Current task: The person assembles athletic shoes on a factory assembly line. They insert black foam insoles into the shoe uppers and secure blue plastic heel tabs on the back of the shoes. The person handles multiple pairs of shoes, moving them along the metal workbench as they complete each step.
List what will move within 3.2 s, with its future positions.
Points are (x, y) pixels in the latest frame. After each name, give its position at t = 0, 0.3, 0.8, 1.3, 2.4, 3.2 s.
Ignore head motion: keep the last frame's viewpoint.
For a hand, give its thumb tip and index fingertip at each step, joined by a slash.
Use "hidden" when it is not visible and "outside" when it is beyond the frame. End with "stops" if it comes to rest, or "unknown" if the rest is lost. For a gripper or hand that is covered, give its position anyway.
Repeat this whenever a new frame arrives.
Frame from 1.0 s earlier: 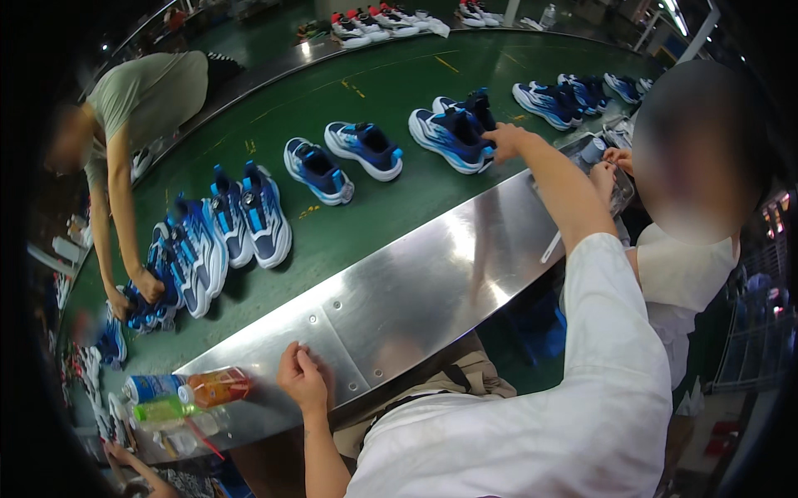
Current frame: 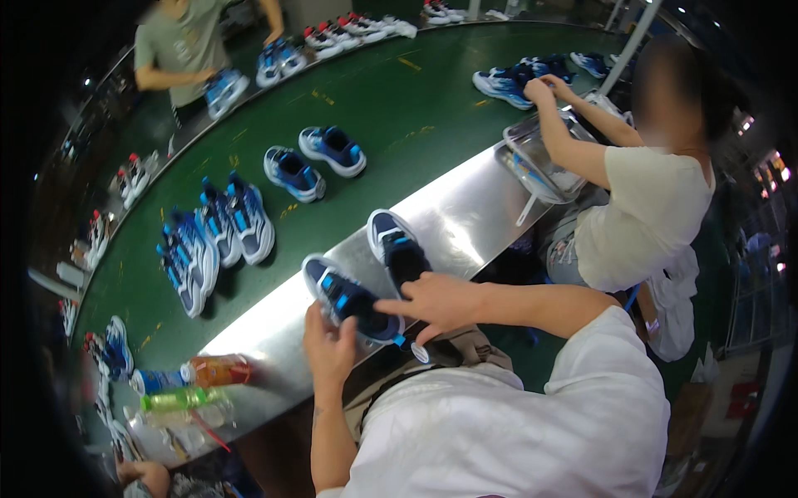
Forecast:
navy and blue athletic shoe: (350, 300) (360, 304) (358, 311) (364, 306) (368, 302) (369, 297)
navy and blue athletic shoe: (399, 253) (429, 248) (435, 233) stops
left hand: (346, 318)/(326, 302) (353, 323)/(347, 314) (363, 313)/(342, 298) (353, 317)/(340, 291) (360, 320)/(342, 290) (365, 311)/(345, 285)
right hand: (421, 344)/(384, 307) (466, 291)/(443, 265) (364, 300)/(340, 295) (355, 301)/(375, 287) (367, 306)/(371, 289) (370, 302)/(383, 285)

